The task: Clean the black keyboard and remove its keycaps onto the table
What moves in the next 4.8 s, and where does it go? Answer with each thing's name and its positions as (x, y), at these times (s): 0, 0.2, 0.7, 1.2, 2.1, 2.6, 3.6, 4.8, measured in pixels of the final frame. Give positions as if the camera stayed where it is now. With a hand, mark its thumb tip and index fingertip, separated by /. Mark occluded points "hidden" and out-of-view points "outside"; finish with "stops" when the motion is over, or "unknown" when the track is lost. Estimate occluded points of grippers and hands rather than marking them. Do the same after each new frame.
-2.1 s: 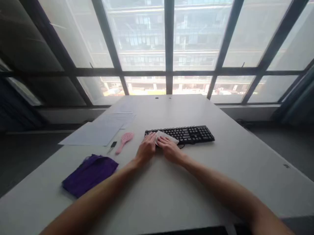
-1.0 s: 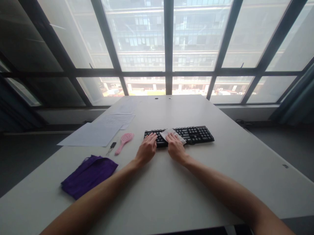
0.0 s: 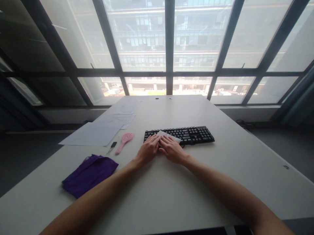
left hand: (158, 144)/(162, 137) (158, 144)/(161, 138) (158, 144)/(163, 137) (157, 143)/(160, 137) (155, 143)/(159, 134) (162, 146)/(164, 139) stops
right hand: (159, 149)/(158, 139) (158, 149)/(160, 138) (160, 145)/(161, 137) (162, 142)/(166, 133) (156, 144)/(157, 135) (163, 148)/(165, 136) (166, 149)/(161, 142) (165, 146)/(162, 136)

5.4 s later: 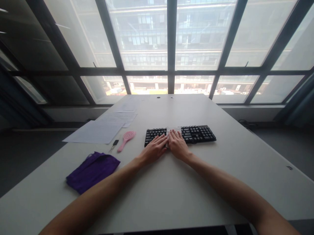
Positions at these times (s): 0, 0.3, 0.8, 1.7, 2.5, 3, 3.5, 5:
left hand: (166, 148)/(170, 139) (165, 148)/(170, 141) (164, 145)/(168, 138) (163, 145)/(168, 138) (161, 146)/(168, 139) (161, 145)/(167, 139) (163, 145)/(166, 137) (161, 143)/(165, 137)
right hand: (169, 141)/(169, 133) (168, 142)/(167, 134) (166, 143)/(165, 135) (168, 136)/(170, 129) (166, 144)/(165, 136) (167, 147)/(165, 135) (166, 147)/(167, 136) (172, 143)/(167, 135)

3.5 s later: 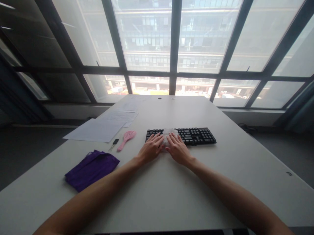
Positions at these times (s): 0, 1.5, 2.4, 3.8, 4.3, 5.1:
right hand: (166, 148)/(167, 136) (172, 144)/(167, 136) (168, 147)/(164, 137) (168, 144)/(163, 137) stops

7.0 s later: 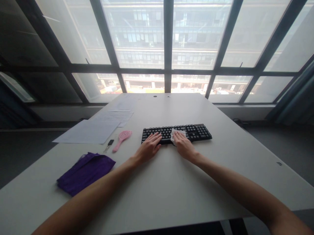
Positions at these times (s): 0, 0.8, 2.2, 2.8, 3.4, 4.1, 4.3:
white cleaning wipe: (178, 135) (182, 134) (189, 135) (189, 134) (193, 134) (187, 134) (190, 134)
left hand: (160, 145)/(164, 137) (177, 147)/(182, 136) (178, 147)/(183, 138) (178, 147)/(182, 137) stops
right hand: (179, 142)/(173, 135) (182, 144)/(176, 135) (188, 141)/(184, 134) (188, 141)/(184, 133) (191, 140)/(188, 133) (187, 140)/(181, 136) (189, 140)/(185, 134)

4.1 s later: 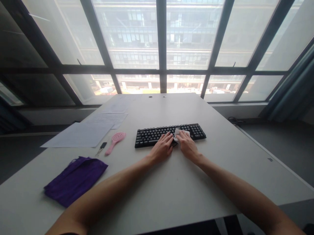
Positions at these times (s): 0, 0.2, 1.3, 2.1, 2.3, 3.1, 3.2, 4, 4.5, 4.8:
white cleaning wipe: (182, 134) (185, 134) (183, 136) (181, 135) (182, 134) (177, 132) (177, 130) (175, 135) (177, 135) (180, 134)
left hand: (172, 147)/(176, 137) (171, 146)/(175, 137) (168, 145)/(173, 135) (169, 146)/(174, 136) (170, 146)/(174, 136) (166, 142)/(167, 132) (166, 142)/(167, 132) (164, 143)/(169, 132) stops
right hand: (181, 140)/(176, 136) (183, 140)/(180, 134) (182, 143)/(179, 135) (180, 143)/(174, 135) (180, 138)/(177, 131) (173, 134)/(170, 130) (174, 131)/(173, 128) (171, 144)/(164, 135) (174, 142)/(169, 135) (177, 140)/(173, 132)

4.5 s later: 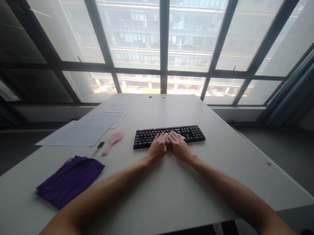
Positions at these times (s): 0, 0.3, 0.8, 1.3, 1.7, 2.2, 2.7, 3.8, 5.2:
white cleaning wipe: (176, 137) (179, 136) (177, 135) (161, 135) (175, 131) (169, 133) (168, 134) (167, 134) (155, 132)
left hand: (162, 146)/(169, 134) (162, 146)/(169, 135) (163, 146)/(170, 136) (152, 138)/(156, 127) (158, 142)/(165, 132) (157, 143)/(165, 132) (158, 142)/(164, 133) (160, 140)/(167, 137) (162, 145)/(162, 150)
right hand: (173, 144)/(168, 136) (176, 141)/(172, 134) (174, 138)/(172, 132) (156, 144)/(149, 136) (174, 132)/(171, 129) (167, 134)/(163, 130) (166, 137)/(163, 132) (167, 142)/(163, 134) (154, 134)/(151, 133)

